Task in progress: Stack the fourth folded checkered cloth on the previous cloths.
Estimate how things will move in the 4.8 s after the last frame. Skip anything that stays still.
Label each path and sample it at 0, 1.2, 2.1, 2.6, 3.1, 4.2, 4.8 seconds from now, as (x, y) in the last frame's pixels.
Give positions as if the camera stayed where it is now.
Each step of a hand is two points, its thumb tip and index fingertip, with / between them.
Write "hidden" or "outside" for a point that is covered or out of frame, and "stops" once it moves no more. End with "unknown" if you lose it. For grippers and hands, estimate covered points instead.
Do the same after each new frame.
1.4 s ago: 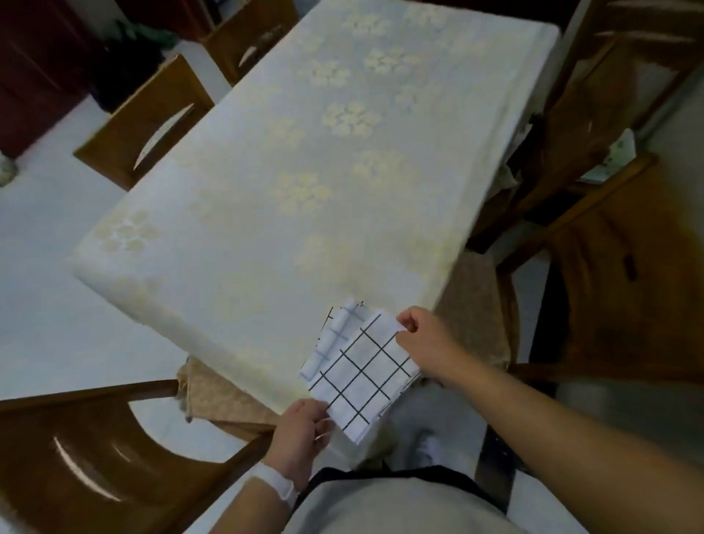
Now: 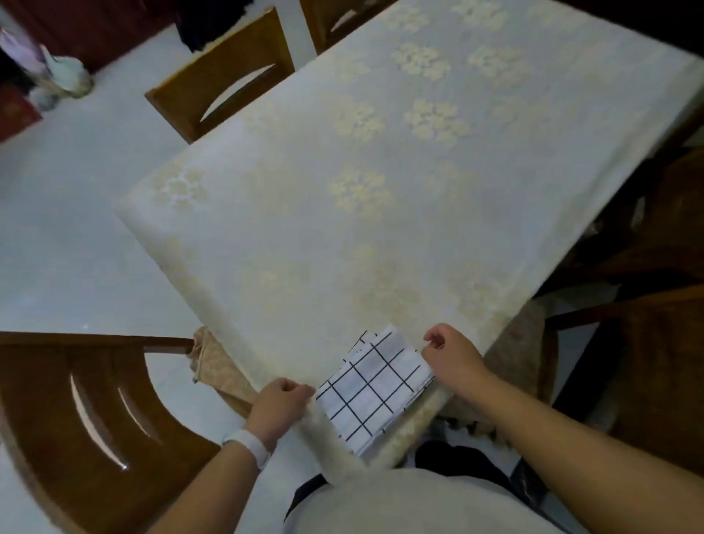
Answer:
folded white checkered cloth: (374, 390) (377, 393) (372, 382) (364, 383) (363, 385) (361, 382) (373, 381)
left hand: (316, 386)/(302, 399) (377, 360)/(370, 355) (362, 350)/(358, 349) (304, 381)/(293, 371) (357, 431)/(338, 425) (375, 416)/(326, 400) (348, 367)/(325, 340)
right hand: (426, 350)/(424, 341) (395, 394)/(403, 391) (388, 389)/(403, 374) (407, 340)/(414, 319) (396, 350)/(400, 318) (391, 363)/(390, 332) (420, 368)/(423, 363)

